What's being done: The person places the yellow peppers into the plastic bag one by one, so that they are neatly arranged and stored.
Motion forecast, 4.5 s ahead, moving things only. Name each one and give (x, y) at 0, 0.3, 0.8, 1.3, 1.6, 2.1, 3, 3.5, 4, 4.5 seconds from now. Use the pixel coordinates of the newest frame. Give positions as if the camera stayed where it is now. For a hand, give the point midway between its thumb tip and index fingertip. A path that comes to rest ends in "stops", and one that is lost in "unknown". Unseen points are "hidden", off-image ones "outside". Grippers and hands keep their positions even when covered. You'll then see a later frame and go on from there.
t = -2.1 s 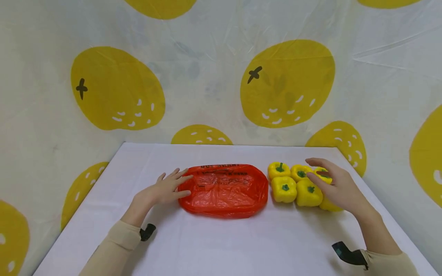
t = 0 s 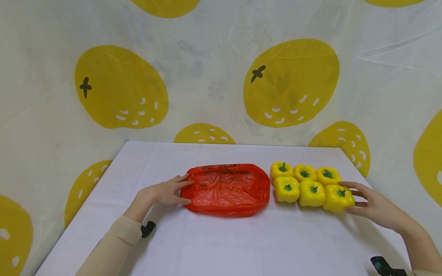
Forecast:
yellow bell pepper: (338, 199) (340, 199) (347, 197) (351, 184) (349, 177) (330, 171) (298, 164) (274, 163) (257, 164) (246, 166)
right hand: (346, 197) (348, 199) (356, 194) (362, 182) (359, 176) (341, 168) (307, 161) (283, 161) (264, 163) (253, 164)

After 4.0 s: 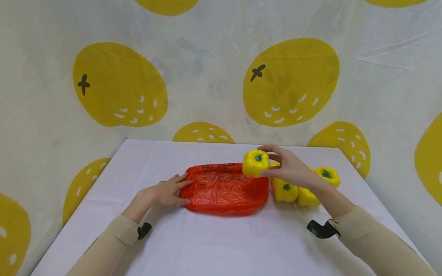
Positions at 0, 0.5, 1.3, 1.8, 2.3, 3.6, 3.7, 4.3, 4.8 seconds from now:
yellow bell pepper: (256, 163) (245, 165) (226, 167) (215, 170) (207, 173) stops
right hand: (263, 162) (252, 163) (232, 165) (221, 168) (214, 170) (215, 170) (215, 171) (230, 176) (253, 171)

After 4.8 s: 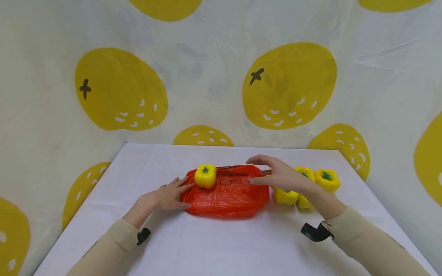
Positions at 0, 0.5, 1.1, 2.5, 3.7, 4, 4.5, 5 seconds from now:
yellow bell pepper: (327, 181) (327, 181) (327, 181) (327, 181) (326, 181) (327, 180) (331, 177) (331, 167)
right hand: (254, 172) (283, 172) (317, 168) (334, 174) (331, 177) (333, 176) (338, 172) (339, 163)

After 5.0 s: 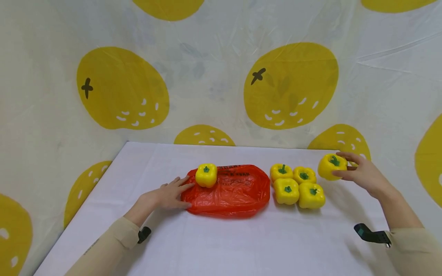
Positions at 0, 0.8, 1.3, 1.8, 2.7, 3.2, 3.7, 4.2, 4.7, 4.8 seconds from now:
yellow bell pepper: (332, 167) (321, 154) (307, 152) (292, 153) (259, 166) (245, 174) (232, 184) (217, 193) (209, 192) (208, 193)
right hand: (340, 163) (328, 151) (315, 149) (299, 150) (265, 163) (250, 172) (237, 183) (223, 191) (216, 190) (215, 191)

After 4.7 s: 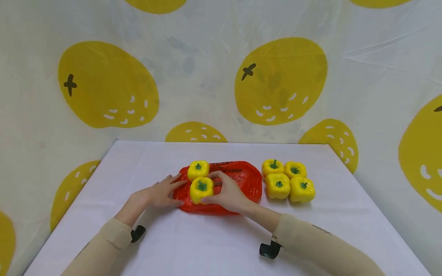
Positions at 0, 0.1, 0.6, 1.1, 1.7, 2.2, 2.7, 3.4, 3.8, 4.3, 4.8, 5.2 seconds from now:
yellow bell pepper: (202, 190) (201, 190) (198, 192) (195, 191) stops
right hand: (208, 188) (207, 189) (204, 190) (202, 190) (202, 191) (206, 193) (217, 192) (253, 176) (275, 169) (299, 164) (312, 170) (311, 179)

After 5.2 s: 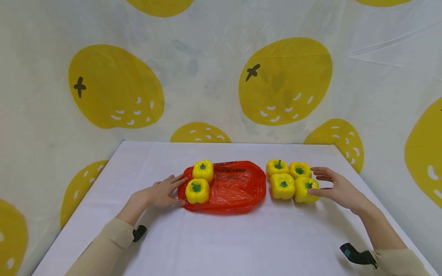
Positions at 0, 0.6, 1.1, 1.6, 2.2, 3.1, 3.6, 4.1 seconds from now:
yellow bell pepper: (307, 190) (307, 190) (307, 190) (312, 186) (310, 171) (284, 158) (266, 158) (251, 163)
right hand: (315, 180) (312, 187) (314, 188) (320, 183) (319, 167) (291, 155) (273, 156) (257, 161)

